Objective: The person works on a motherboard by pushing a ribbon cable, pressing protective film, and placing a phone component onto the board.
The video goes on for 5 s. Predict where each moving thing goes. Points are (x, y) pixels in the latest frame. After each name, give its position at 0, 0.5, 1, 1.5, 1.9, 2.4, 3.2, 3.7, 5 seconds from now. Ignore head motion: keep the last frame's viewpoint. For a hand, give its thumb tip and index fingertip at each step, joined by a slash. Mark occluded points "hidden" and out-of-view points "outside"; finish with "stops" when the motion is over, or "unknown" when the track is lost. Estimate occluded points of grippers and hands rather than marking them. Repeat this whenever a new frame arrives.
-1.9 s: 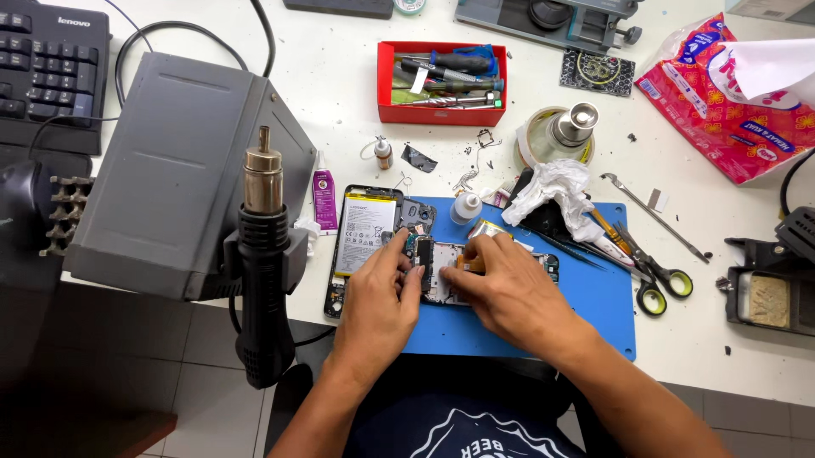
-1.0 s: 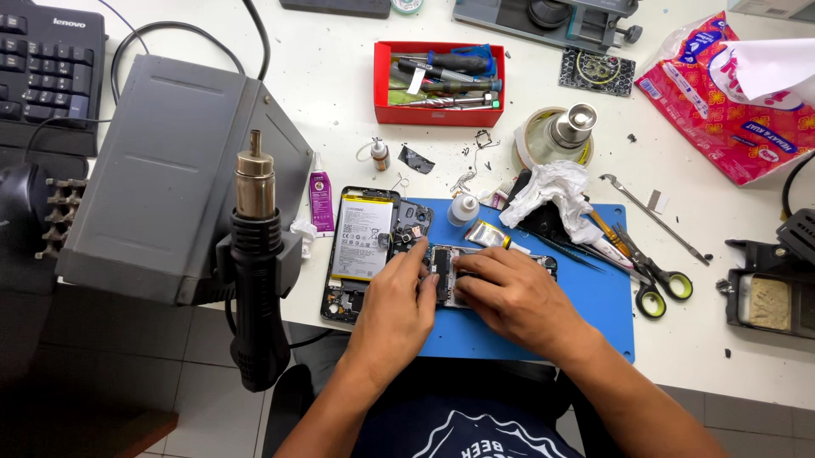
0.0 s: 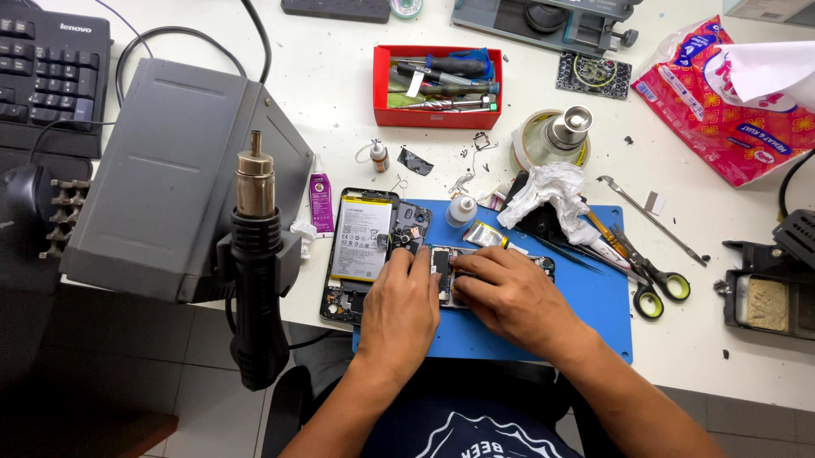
orange ribbon cable: hidden hidden hidden (523, 271) (523, 271) (523, 271) (475, 266) stops
left hand: (433, 272)/(425, 248) (419, 277)/(417, 252) (400, 288)/(418, 261) (416, 289)/(421, 266) (419, 288)/(417, 271) (417, 288)/(420, 269) (436, 288)/(438, 261) stops
right hand: (455, 289)/(456, 288) (441, 286)/(439, 267) (442, 287)/(437, 262) (436, 291)/(431, 262) (433, 293)/(428, 262) (441, 294)/(432, 274) (457, 294)/(453, 271) (457, 293)/(451, 283) (458, 294)/(451, 283)

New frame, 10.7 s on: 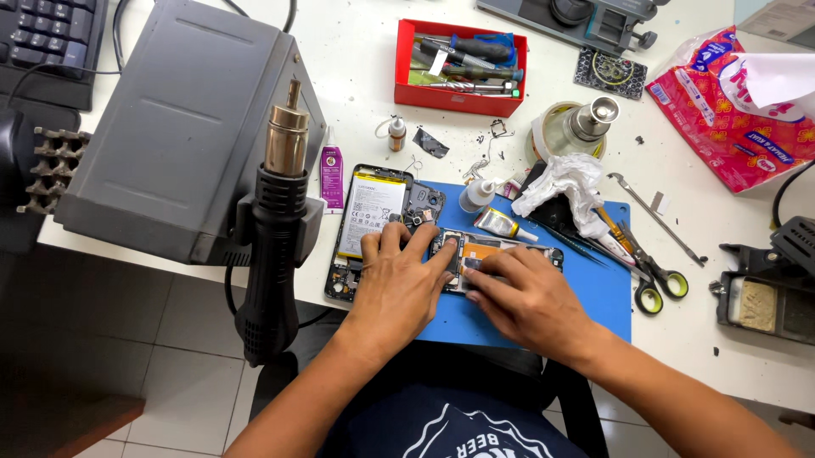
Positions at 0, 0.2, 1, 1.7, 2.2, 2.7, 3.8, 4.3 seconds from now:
left hand: (448, 274)/(451, 248) (448, 271)/(451, 257) (449, 284)/(458, 272) (445, 287)/(454, 275) (444, 288)/(456, 275) (435, 288)/(450, 269) stops
right hand: (470, 291)/(465, 277) (468, 294)/(466, 272) (466, 299)/(467, 271) (468, 292)/(465, 268) (462, 294)/(463, 266) (458, 302)/(462, 271) (445, 307)/(457, 261) (438, 308)/(461, 264)

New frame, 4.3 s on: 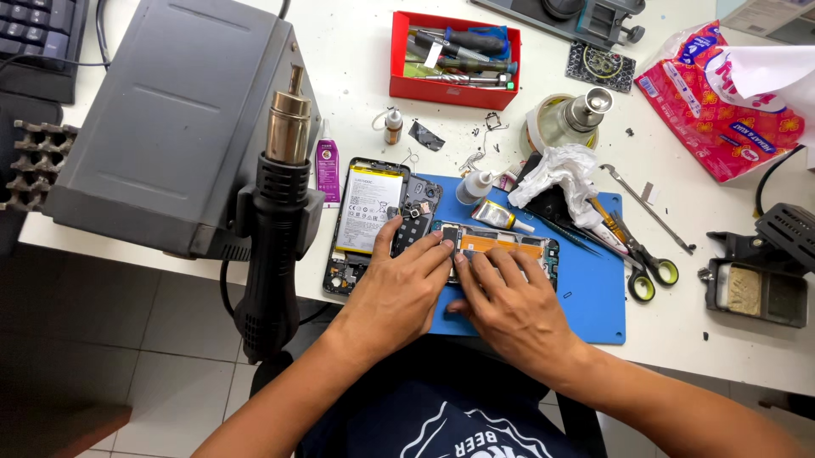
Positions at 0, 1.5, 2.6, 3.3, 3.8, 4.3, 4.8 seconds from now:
orange ribbon cable: (499, 248) (479, 243) stops
left hand: (436, 284)/(452, 257) (443, 279)/(454, 256) (437, 278)/(455, 259) (443, 287)/(455, 262) (444, 279)/(456, 256) (441, 278)/(452, 265) (443, 279)/(444, 271)
right hand: (442, 300)/(462, 257) (464, 286)/(461, 263) (463, 284)/(461, 261) (474, 287)/(470, 260) (473, 285)/(468, 257) (470, 285)/(463, 259) (463, 285)/(459, 261)

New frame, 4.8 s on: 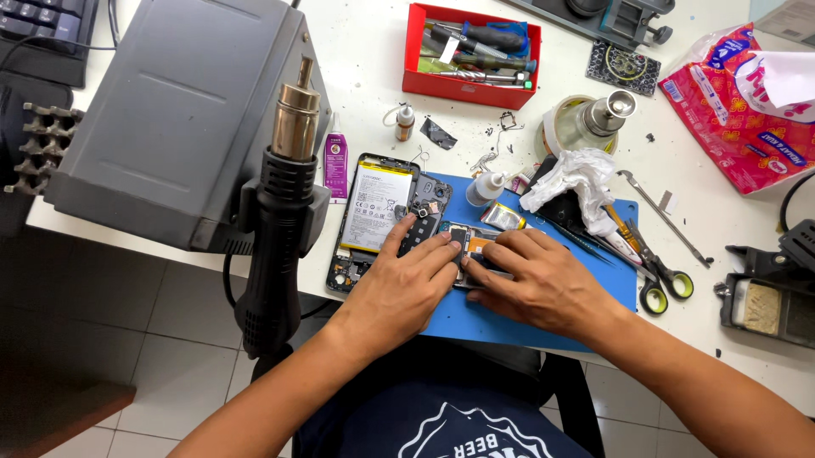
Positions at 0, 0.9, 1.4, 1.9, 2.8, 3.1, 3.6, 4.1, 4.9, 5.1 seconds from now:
orange ribbon cable: (483, 247) (479, 245) (480, 246) (481, 245) (479, 244) (479, 245) (478, 243) (502, 249) (481, 243) (481, 245)
left hand: (448, 282)/(449, 273) (451, 284)/(456, 264) (448, 283)/(456, 264) (450, 285)/(457, 264) (439, 282)/(463, 271) (444, 287)/(463, 269) (445, 285)/(461, 270) (442, 279)/(453, 270) (439, 278)/(456, 266) (444, 281)/(463, 264)
right hand: (467, 288)/(464, 264) (473, 273)/(473, 266) (473, 266)/(476, 257) (470, 266)/(475, 260) (478, 272)/(468, 260) (479, 273)/(468, 259) (475, 272)/(466, 259) (482, 277)/(476, 266) (462, 302)/(474, 261) (472, 293)/(472, 255)

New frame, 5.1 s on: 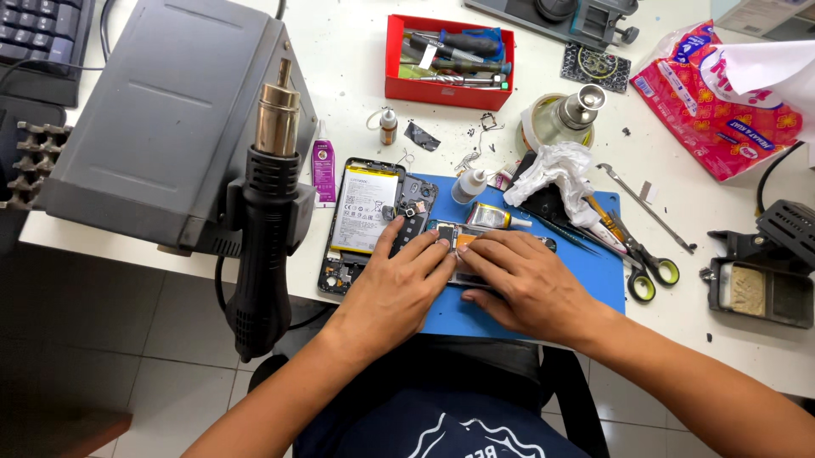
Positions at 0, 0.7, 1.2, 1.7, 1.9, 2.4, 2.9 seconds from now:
orange ribbon cable: (469, 242) (470, 242) (470, 242) (498, 246) (498, 246) (498, 246) hidden
left hand: (434, 279)/(452, 261) (454, 286)/(455, 250) (463, 290)/(456, 252) (458, 294)/(456, 263) stops
right hand: (462, 289)/(459, 252) (471, 288)/(462, 258) (470, 297)/(464, 259) (514, 267)/(510, 247) (515, 279)/(511, 263) (517, 259)/(510, 236) (455, 256)/(448, 232)

